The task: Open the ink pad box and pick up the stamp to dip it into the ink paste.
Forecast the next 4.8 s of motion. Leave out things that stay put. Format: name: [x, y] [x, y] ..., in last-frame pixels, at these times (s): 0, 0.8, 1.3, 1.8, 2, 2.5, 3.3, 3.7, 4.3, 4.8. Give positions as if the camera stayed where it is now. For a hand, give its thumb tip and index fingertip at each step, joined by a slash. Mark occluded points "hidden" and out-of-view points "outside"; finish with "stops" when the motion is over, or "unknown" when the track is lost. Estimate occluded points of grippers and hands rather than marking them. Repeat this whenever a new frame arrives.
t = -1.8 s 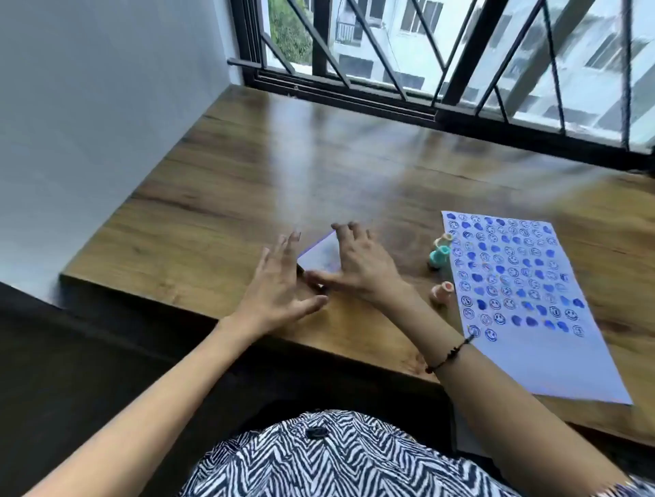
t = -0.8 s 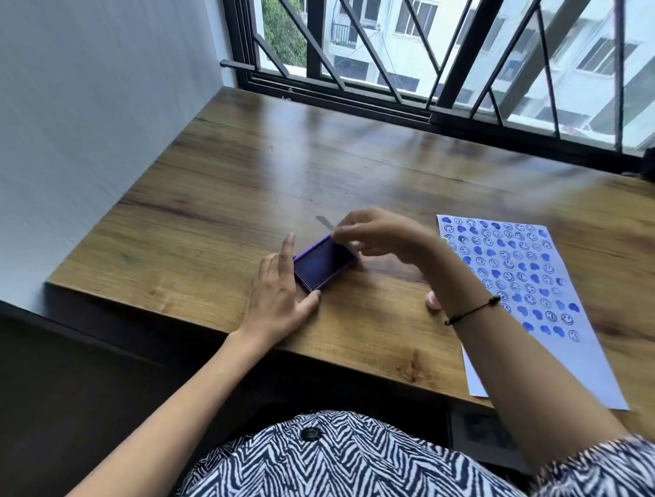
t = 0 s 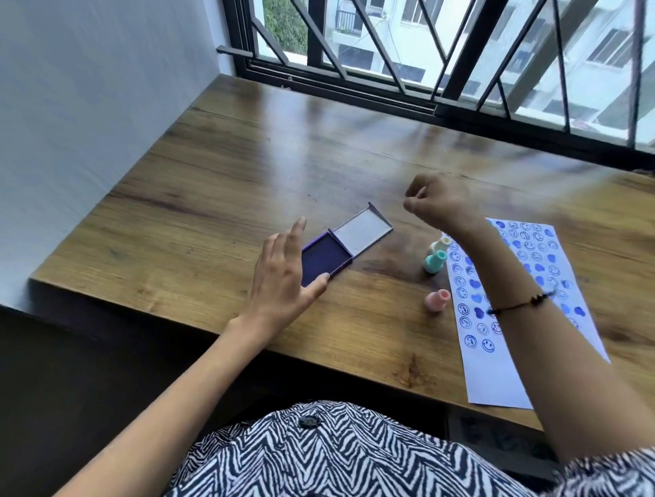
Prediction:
teal stamp: [435, 262] [353, 249] [323, 244] [326, 244] [324, 247] [328, 239] [315, 250] [303, 259] [303, 270] [307, 272]
teal stamp cap: hidden [343, 249] [309, 244] [286, 255] [286, 256] [291, 260] [285, 260] stops
left hand: [326, 274]/[299, 217] [343, 256]/[341, 238] [314, 252]/[311, 241] [292, 262]/[287, 252] [292, 262]/[287, 254] [298, 266]/[291, 256] [289, 265]/[282, 257] [286, 266]/[279, 258] [289, 264]/[281, 258] [293, 263]/[286, 257]
right hand: [409, 200]/[407, 196] [360, 247]/[357, 240] [327, 234]/[322, 239] [337, 238]/[327, 235] [339, 244]/[327, 243] [333, 238]/[323, 232] [325, 246]/[312, 243] [311, 258]/[298, 251] [303, 273]/[298, 265] [304, 270]/[305, 264]

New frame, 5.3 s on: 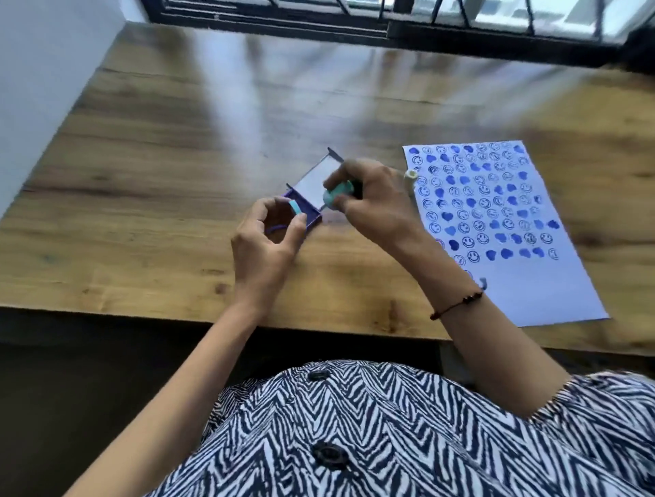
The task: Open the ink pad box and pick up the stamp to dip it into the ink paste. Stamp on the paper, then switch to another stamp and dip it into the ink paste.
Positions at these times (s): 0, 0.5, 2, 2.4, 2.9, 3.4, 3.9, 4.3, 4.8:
teal stamp: [339, 194] [503, 263] [482, 269] [521, 271] [483, 271] [432, 261] [415, 273] stops
teal stamp cap: [295, 207] [475, 288] [471, 302] [470, 281] [465, 267] [421, 258] hidden hidden hidden
pink stamp: [413, 237] [413, 237] [413, 237] [413, 237] [413, 237] [413, 237] [413, 237] [368, 231] [300, 199]
pink stamp cap: hidden hidden hidden hidden hidden hidden hidden [360, 233] [268, 231]
left hand: [303, 212]/[295, 203] [469, 295]/[472, 273] [469, 309]/[462, 289] [469, 290]/[472, 266] [464, 277]/[469, 258] [418, 262]/[422, 253] [385, 247]/[387, 240] [362, 241]/[366, 226] [272, 234]/[277, 231]
right hand: [338, 199]/[327, 186] [503, 267]/[501, 255] [495, 265]/[488, 259] [516, 269]/[521, 262] [478, 263]/[482, 261] [427, 258]/[433, 255] [406, 238]/[438, 229] [374, 227]/[372, 224] [300, 193]/[299, 194]

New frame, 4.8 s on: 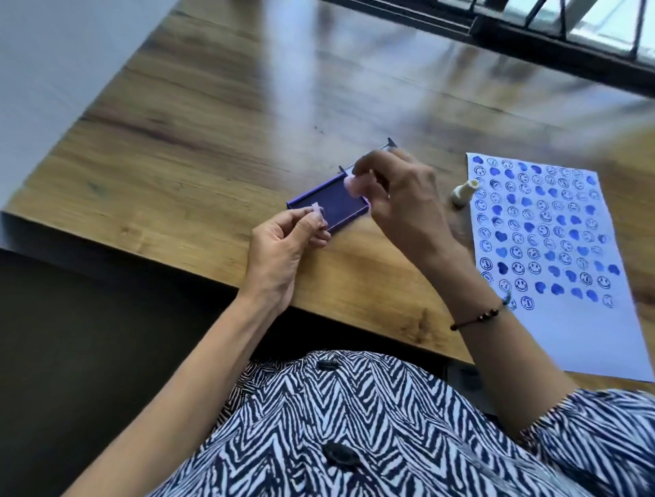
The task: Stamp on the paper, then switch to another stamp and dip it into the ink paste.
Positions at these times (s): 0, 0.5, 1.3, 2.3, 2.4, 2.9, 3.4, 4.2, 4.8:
pink stamp: [354, 184] [339, 189] [329, 213] [554, 306] [554, 305] [545, 301] [542, 306] [602, 339] [530, 313]
pink stamp cap: [316, 210] [305, 207] [300, 212] [551, 361] [547, 358] [544, 353] [539, 354] [567, 315] [517, 305]
left hand: [320, 213]/[326, 212] [310, 210]/[313, 204] [302, 213]/[304, 210] [565, 367]/[540, 350] [563, 362]/[536, 345] [560, 356]/[536, 340] [545, 356]/[538, 345] [575, 315]/[572, 319] [520, 294]/[524, 291]
right hand: [358, 178]/[356, 179] [349, 178]/[340, 177] [332, 206]/[325, 203] [558, 306]/[558, 298] [561, 306]/[561, 298] [560, 299]/[557, 290] [566, 300]/[556, 294] [593, 321]/[609, 327] [521, 297]/[530, 304]

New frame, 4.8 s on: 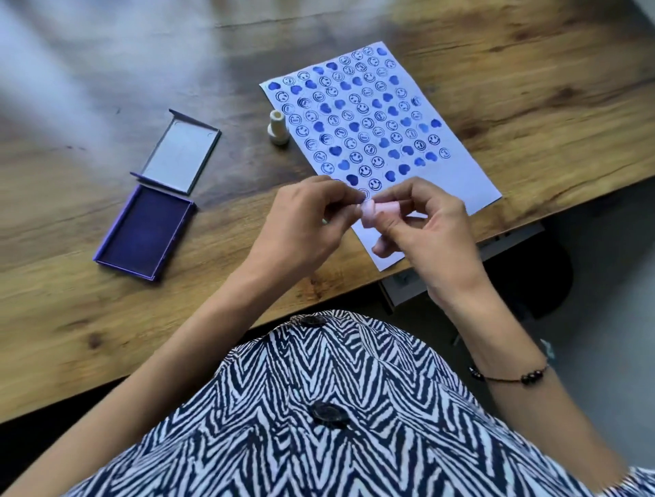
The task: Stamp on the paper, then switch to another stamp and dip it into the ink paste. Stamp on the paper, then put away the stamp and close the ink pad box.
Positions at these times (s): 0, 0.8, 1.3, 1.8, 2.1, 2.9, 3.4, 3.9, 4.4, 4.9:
pink stamp: [382, 211] [346, 233] stops
cream white stamp: [277, 127] [274, 124] [166, 193] [107, 212] [147, 207] [160, 218] [153, 229] [403, 144] [421, 172] [413, 180]
cream white stamp cap: hidden hidden [147, 204] [81, 240] [92, 247] [94, 249] [103, 246] [308, 169] [432, 215] [428, 219]
left hand: [363, 201]/[367, 195] [264, 160]/[271, 145] [149, 202]/[146, 199] [77, 233]/[84, 242] [92, 242]/[86, 242] [96, 246]/[91, 246] [102, 250]/[97, 246] [315, 169]/[313, 164] [437, 207]/[423, 202] [438, 211]/[421, 205]
right hand: [365, 204]/[374, 205] [261, 130]/[266, 109] [167, 192]/[157, 195] [104, 203]/[84, 207] [142, 194]/[138, 199] [158, 213]/[147, 216] [149, 221]/[139, 223] [394, 150]/[394, 141] [427, 169]/[420, 161] [421, 172]/[414, 163]

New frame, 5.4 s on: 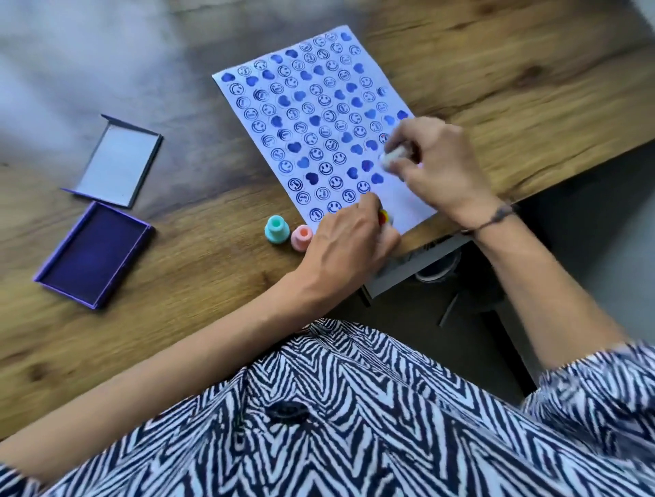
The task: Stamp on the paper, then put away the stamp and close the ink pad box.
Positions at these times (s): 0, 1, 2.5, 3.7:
white ink pad lid: [117, 164] [117, 164] [104, 123] [106, 275]
cream white stamp: [395, 157] [397, 192] hidden [242, 195]
cream white stamp cap: [386, 217] [372, 193] hidden hidden
left hand: [393, 210]/[380, 205] [372, 198]/[377, 182] [135, 148]/[62, 102] outside/[30, 223]
right hand: [394, 155]/[389, 150] [377, 189]/[383, 182] [109, 119]/[129, 143] [117, 319]/[125, 260]

